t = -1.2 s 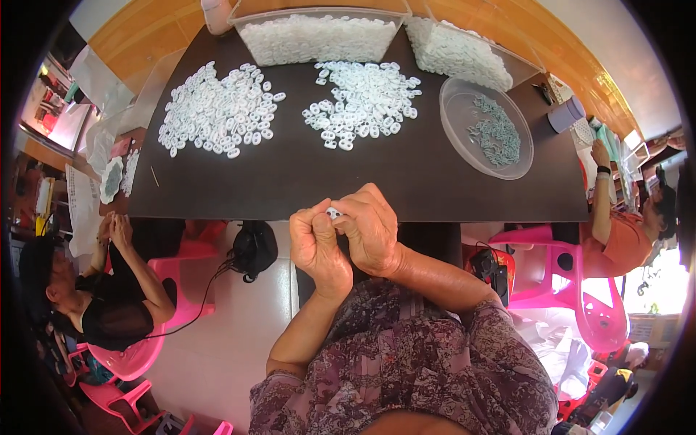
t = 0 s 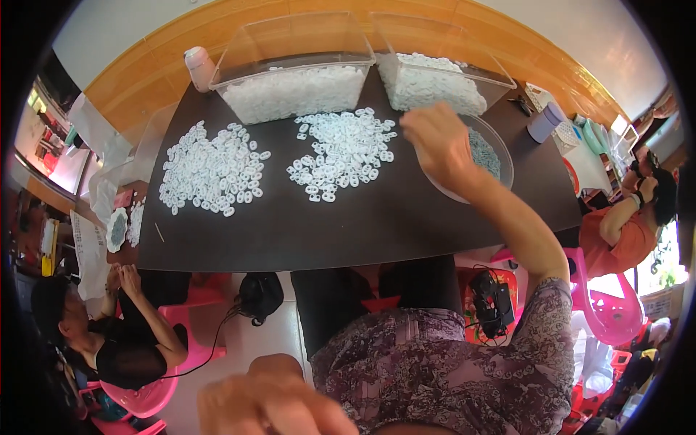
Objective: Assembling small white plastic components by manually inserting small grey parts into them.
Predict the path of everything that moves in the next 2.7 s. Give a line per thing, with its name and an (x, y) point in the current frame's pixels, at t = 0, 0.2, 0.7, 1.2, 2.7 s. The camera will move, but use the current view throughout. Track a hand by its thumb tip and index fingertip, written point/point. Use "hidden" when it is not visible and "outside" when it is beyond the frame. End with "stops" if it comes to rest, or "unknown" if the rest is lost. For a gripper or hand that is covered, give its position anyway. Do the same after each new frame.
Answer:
small white plastic component: hidden hidden hidden (321, 197) (349, 227)
left hand: outside (310, 215)/(312, 210) (296, 183)/(298, 179) (315, 199)/(317, 194) (350, 227)/(351, 220)
right hand: (414, 130)/(411, 120) (422, 168)/(419, 161) (461, 180)/(460, 175) (464, 174)/(462, 172) (444, 169)/(444, 163)

